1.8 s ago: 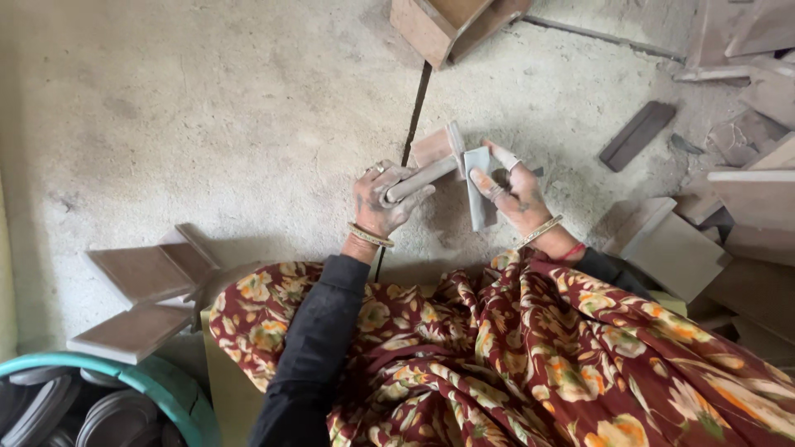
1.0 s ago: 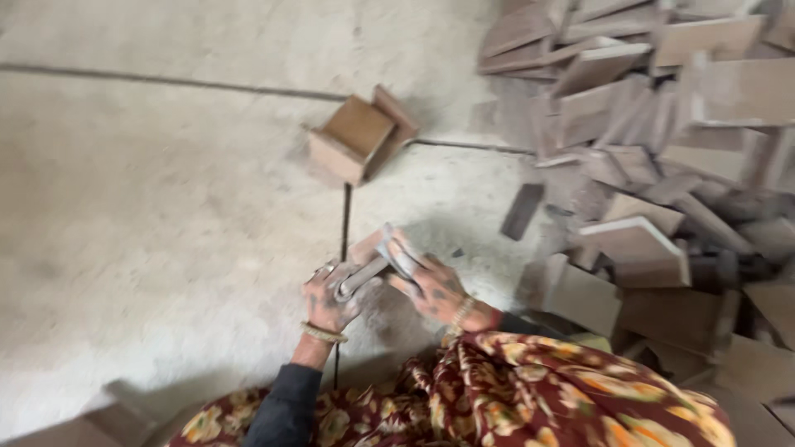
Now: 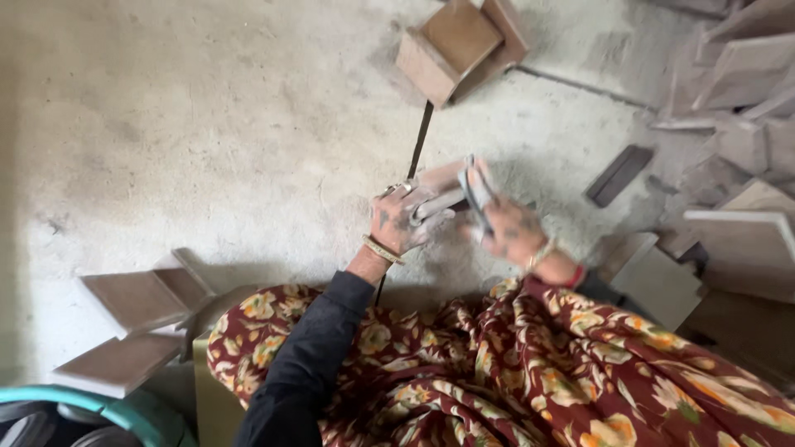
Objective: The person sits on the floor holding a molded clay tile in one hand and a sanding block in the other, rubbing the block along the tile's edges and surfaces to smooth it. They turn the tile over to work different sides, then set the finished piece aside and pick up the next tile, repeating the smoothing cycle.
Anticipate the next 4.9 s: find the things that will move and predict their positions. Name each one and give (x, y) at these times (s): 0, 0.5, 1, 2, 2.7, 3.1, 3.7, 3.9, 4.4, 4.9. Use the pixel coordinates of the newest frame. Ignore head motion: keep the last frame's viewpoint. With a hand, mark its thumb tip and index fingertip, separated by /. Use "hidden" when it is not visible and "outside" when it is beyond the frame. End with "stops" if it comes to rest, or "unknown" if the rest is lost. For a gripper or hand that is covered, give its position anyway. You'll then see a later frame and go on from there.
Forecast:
T-shaped brown tile: (440, 195) (441, 191) (440, 189) (442, 188) (448, 189) (452, 188) (452, 186) (455, 188) stops
gray-blue sanding block: (475, 200) (500, 248) (478, 192) (478, 176) (520, 241) (502, 208) (500, 199) (499, 188) (500, 174) (494, 176)
left hand: (438, 220)/(427, 195) (437, 213)/(410, 194) (441, 210)/(424, 198) (440, 213)/(427, 192) (447, 213)/(428, 197) (455, 214)/(432, 193) (454, 217)/(438, 195) (453, 218)/(447, 198) (451, 221)/(454, 200) (456, 231)/(445, 212)
right hand: (466, 225)/(482, 207) (485, 261)/(498, 218) (477, 216)/(482, 191) (467, 209)/(475, 153) (502, 262)/(519, 214) (500, 227)/(511, 186) (493, 202)/(514, 168) (488, 185)/(507, 152) (488, 176)/(505, 140) (485, 178)/(495, 150)

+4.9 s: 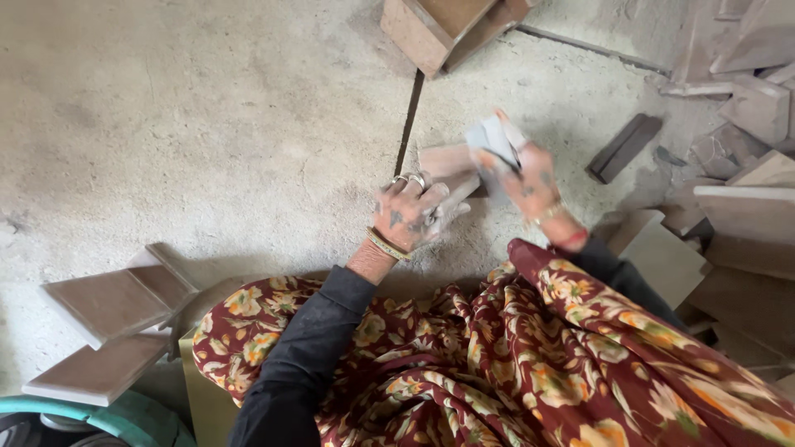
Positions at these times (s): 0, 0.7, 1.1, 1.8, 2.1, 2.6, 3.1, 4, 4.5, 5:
gray-blue sanding block: (492, 154) (500, 181) (495, 160) (527, 191) (484, 140) (498, 157) (486, 150) (467, 127) (500, 174) (496, 166)
left hand: (452, 213)/(440, 193) (448, 200)/(430, 182) (441, 190)/(433, 174) (448, 196)/(433, 177) (444, 200)/(428, 180) (455, 195)/(434, 180) (457, 200)/(434, 178) (448, 198)/(422, 187) (451, 202)/(432, 183) (439, 206)/(431, 183)
right hand: (482, 156)/(493, 125) (503, 183)/(499, 170) (480, 154)/(503, 123) (523, 189)/(523, 178) (489, 145)/(497, 144) (490, 159)/(501, 145) (491, 154)/(491, 129) (471, 137)/(485, 141) (504, 183)/(495, 170) (488, 164)/(496, 150)

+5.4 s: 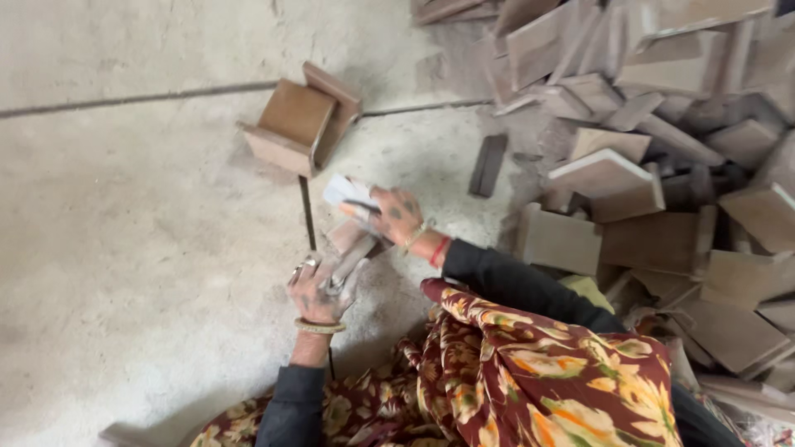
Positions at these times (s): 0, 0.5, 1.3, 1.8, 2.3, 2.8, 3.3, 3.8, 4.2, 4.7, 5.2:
T-shaped brown tile: (353, 247) (344, 243) (326, 251) (333, 244) (326, 255) stops
gray-blue sanding block: (350, 200) (434, 249) (401, 248) (388, 237) (363, 224) (360, 216) (351, 204) (392, 255) (362, 242) (375, 249) (340, 200)
left hand: (351, 269)/(335, 259) (343, 276)/(349, 271) (321, 251)/(286, 249) (347, 249)/(329, 234) (329, 270)/(304, 238) (318, 276)/(299, 242) (313, 274)/(289, 238) (317, 260)/(287, 243) (319, 250)/(286, 243) (315, 254)/(286, 248) (311, 253)/(284, 247)
right hand: (368, 215)/(372, 194) (431, 261)/(426, 256) (400, 249)/(398, 240) (390, 249)/(404, 233) (368, 222)/(379, 220) (370, 223)/(369, 217) (354, 211)/(361, 209) (394, 252)/(388, 241) (364, 243)/(368, 233) (379, 253)/(386, 251) (349, 212)/(354, 202)

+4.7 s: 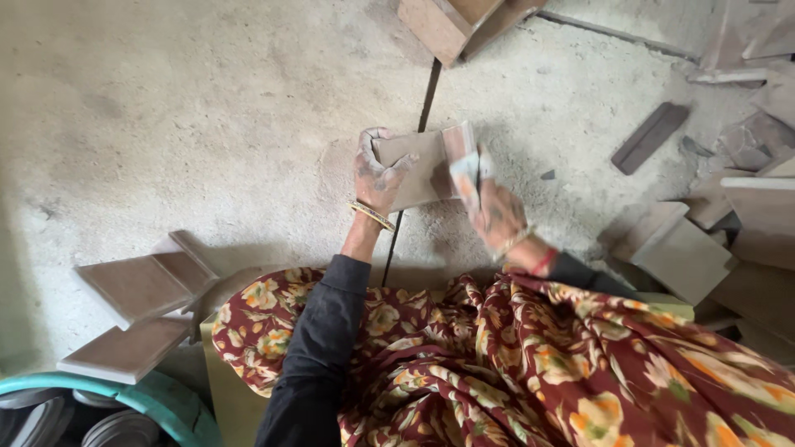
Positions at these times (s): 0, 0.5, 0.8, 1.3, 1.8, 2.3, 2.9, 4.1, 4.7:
T-shaped brown tile: (422, 166) (423, 166) (423, 167) (424, 164) (426, 162) (426, 164) (436, 148) (438, 154) (435, 160)
gray-blue sanding block: (467, 178) (457, 110) (469, 191) (484, 162) (484, 154) (498, 191) (522, 195) (602, 197) (647, 194)
left hand: (417, 158)/(390, 138) (414, 155)/(389, 136) (414, 156)/(390, 138) (415, 155)/(390, 136) (413, 156)/(390, 138) (416, 154)/(390, 136) (432, 161)/(416, 140) (432, 181)/(414, 166) (433, 183)/(411, 161)
right hand: (470, 184)/(476, 184) (460, 127)/(469, 119) (473, 207)/(484, 197) (478, 158)/(480, 158) (475, 146)/(480, 146) (488, 187)/(493, 189) (516, 189)/(516, 171) (598, 201)/(603, 181) (679, 223)/(667, 194)

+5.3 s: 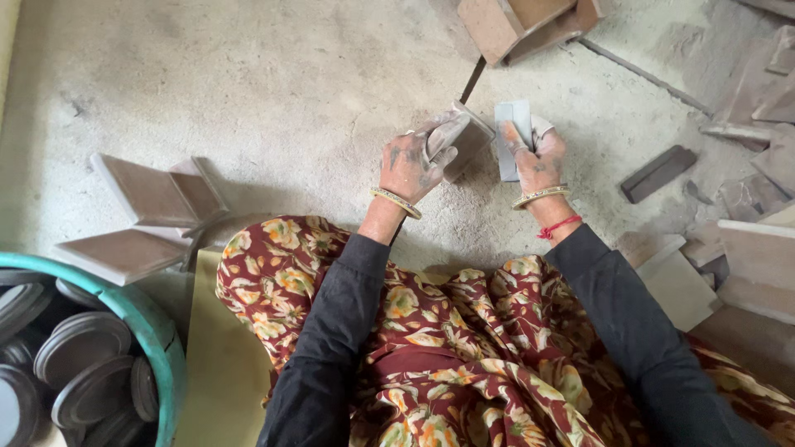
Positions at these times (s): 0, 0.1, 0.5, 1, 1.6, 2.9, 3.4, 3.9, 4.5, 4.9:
T-shaped brown tile: (457, 137) (458, 137) (459, 136) (459, 135) (454, 151) (455, 155) (452, 159) (440, 145) stops
gray-blue sanding block: (513, 138) (507, 136) (498, 121) (501, 125) (537, 145) (499, 141) (486, 141) (509, 160) (476, 132) (472, 122)
left hand: (455, 149)/(440, 122) (457, 152)/(444, 125) (460, 152)/(447, 127) (463, 151)/(453, 121) (443, 164)/(430, 139) (450, 166)/(440, 139) (448, 167)/(446, 138) (430, 158)/(425, 129) (440, 150)/(425, 127) (441, 153)/(416, 127)
right hand: (506, 129)/(511, 124) (501, 125)/(506, 129) (485, 122)/(506, 127) (488, 123)/(504, 127) (533, 141)/(534, 132) (489, 143)/(502, 130) (486, 164)/(501, 161) (509, 147)/(509, 160) (481, 120)/(488, 134) (482, 134)/(491, 117)

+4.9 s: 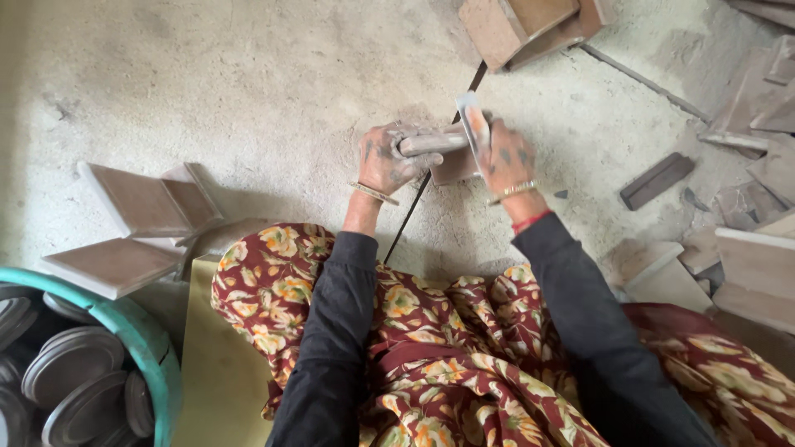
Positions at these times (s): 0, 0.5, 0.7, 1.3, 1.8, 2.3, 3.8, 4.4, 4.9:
T-shaped brown tile: (442, 150) (450, 155) (437, 155) (441, 150) (442, 156) (437, 156) (451, 141) (434, 160) (432, 163)
gray-blue sanding block: (473, 129) (521, 166) (467, 148) (438, 151) (457, 129) (451, 145) (424, 170) (476, 150) (455, 142)
left hand: (442, 162)/(417, 135) (438, 174)/(431, 142) (435, 177)/(437, 137) (436, 180)/(436, 153) (432, 179)/(434, 145) (436, 180)/(430, 157) (433, 174)/(427, 168) (438, 168)/(423, 143) (446, 174)/(430, 151)
right hand: (482, 142)/(492, 124) (525, 155)/(525, 156) (463, 165)/(471, 146) (471, 183)/(465, 154) (471, 175)/(471, 148) (464, 181)/(455, 142) (460, 193)/(446, 155) (475, 163)/(472, 150) (484, 173)/(468, 132)

